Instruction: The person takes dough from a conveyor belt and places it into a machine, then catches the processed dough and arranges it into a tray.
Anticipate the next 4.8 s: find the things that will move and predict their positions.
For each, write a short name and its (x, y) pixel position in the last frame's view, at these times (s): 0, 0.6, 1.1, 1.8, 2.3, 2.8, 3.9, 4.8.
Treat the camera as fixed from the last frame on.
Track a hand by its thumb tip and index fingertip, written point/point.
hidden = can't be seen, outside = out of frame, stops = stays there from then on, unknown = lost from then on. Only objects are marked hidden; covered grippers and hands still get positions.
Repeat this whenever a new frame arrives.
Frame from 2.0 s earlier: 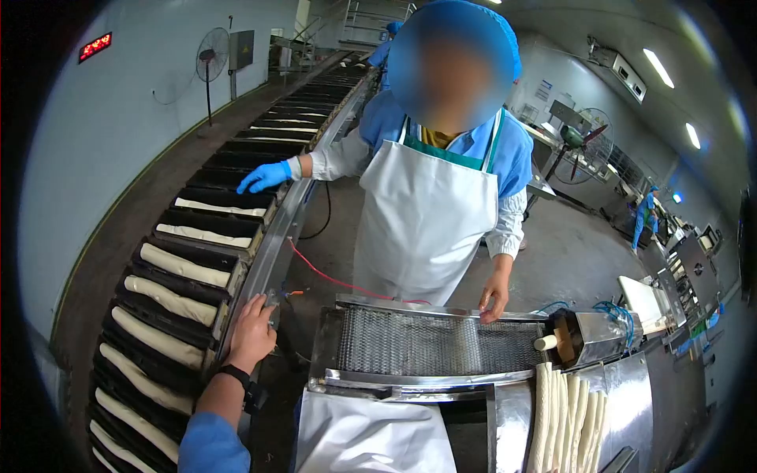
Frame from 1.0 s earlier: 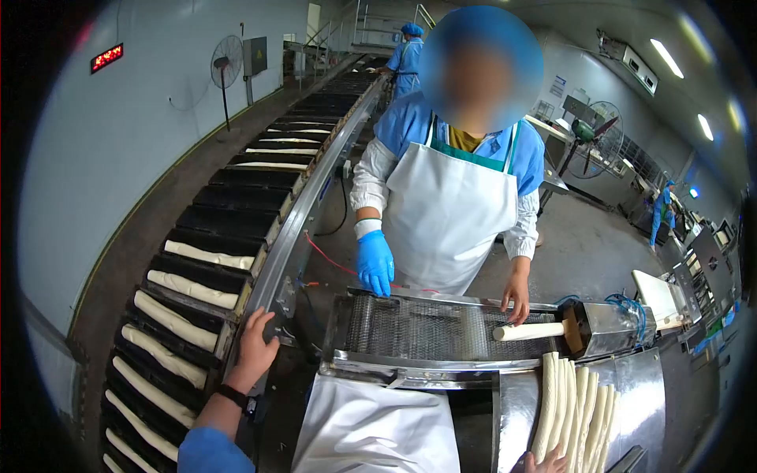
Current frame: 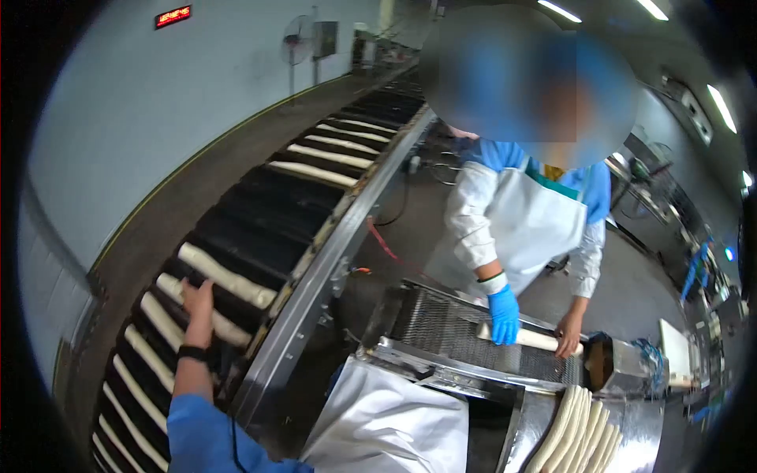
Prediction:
pair of dough logs: (563, 430) (421, 293) (212, 261) stops
dough log: (203, 311) (173, 345) (156, 317) stops
dough log: (225, 276) (225, 276) (204, 296) (171, 334) (174, 316) (180, 300) (171, 301) (171, 301)
left hand: (205, 280)/(186, 275) (211, 350)/(185, 332) (236, 298)/(209, 284) (168, 330)/(167, 328) (174, 305)/(177, 305) (215, 336)/(211, 332) unknown
right hand: outside/(533, 472) (532, 376)/(468, 297) (536, 383)/(552, 360) (566, 453)/(590, 449) (562, 448)/(593, 439) (566, 439)/(594, 435) unknown

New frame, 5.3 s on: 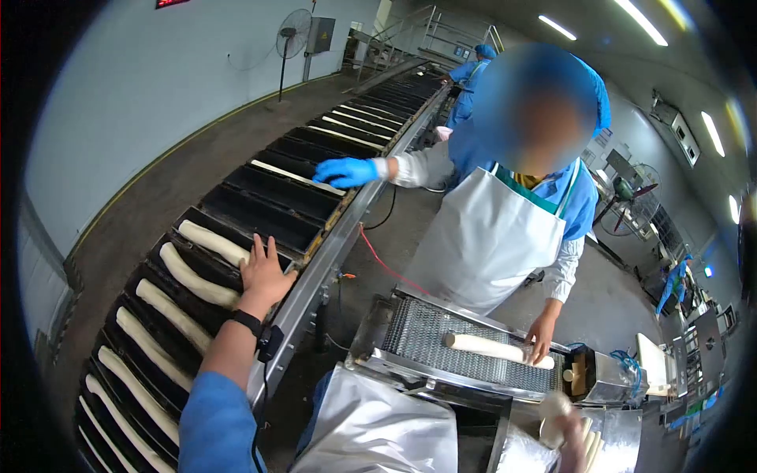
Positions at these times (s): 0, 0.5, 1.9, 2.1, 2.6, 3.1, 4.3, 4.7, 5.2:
pair of dough logs: (558, 420) (330, 174) (281, 209) stops
dough log: (569, 375) hidden (539, 359) (537, 374) (576, 460) (565, 436) stops
left hand: (293, 274)/(268, 238) (292, 271)/(268, 236) (295, 266)/(278, 228) (295, 266)/(276, 231) (289, 255)/(273, 237) (254, 262)/(221, 253) (295, 287)/(278, 266) (294, 293)/(279, 277) (290, 288)/(268, 266)
right hand: (561, 422)/(558, 412) (474, 191)/(447, 169) (507, 369)/(511, 357) (543, 406)/(551, 398) outside outside (537, 460)/(561, 456) (541, 449)/(565, 445) (537, 445)/(552, 426)

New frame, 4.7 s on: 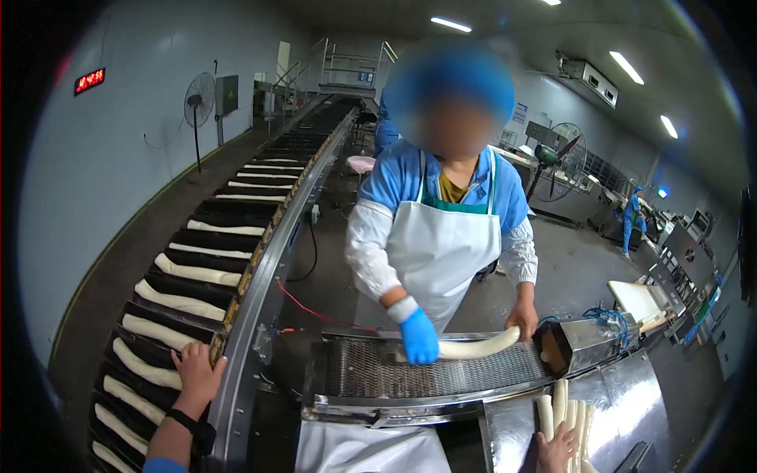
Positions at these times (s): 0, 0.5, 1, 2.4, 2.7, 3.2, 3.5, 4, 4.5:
dough log: hidden (521, 356) (521, 356) (466, 361) (482, 384) (531, 418) (526, 385) stops
left hand: (223, 363)/(207, 352) (219, 359)/(197, 344) (214, 355)/(201, 343) (213, 356)/(206, 346) (212, 356)/(205, 346) (203, 366)/(195, 355) (201, 369)/(195, 358) (219, 366)/(215, 349) (264, 339)/(266, 324)
right hand: (538, 439)/(566, 424) (532, 437)/(539, 413) (523, 403)/(536, 389) (443, 374)/(440, 364) (507, 412)/(522, 400) (541, 464)/(554, 457) (526, 416)/(552, 394) (525, 413)/(555, 394) (518, 460)/(555, 443)

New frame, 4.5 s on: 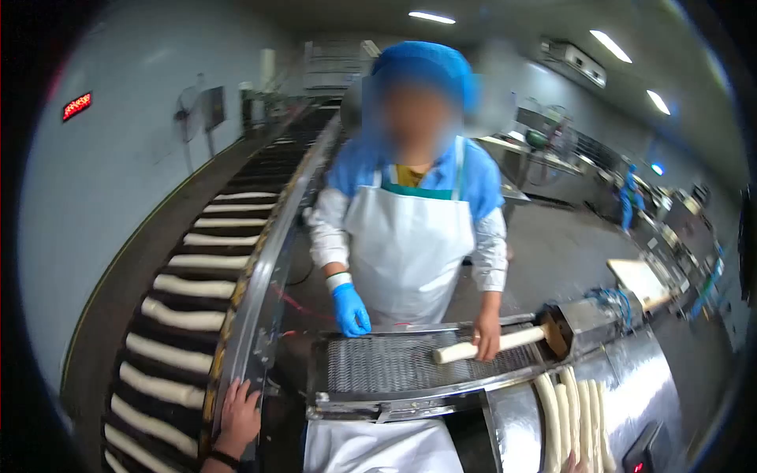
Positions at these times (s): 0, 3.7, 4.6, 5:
dough log: (564, 426) (483, 264) (277, 163) (277, 163)
dough log: (551, 423) (474, 269) (258, 175) (258, 175)
left hand: (259, 413)/(257, 395) (299, 258)/(294, 253) unknown
right hand: outside/(574, 456) (463, 292)/(475, 297) (351, 160)/(346, 159) (391, 224)/(392, 218)

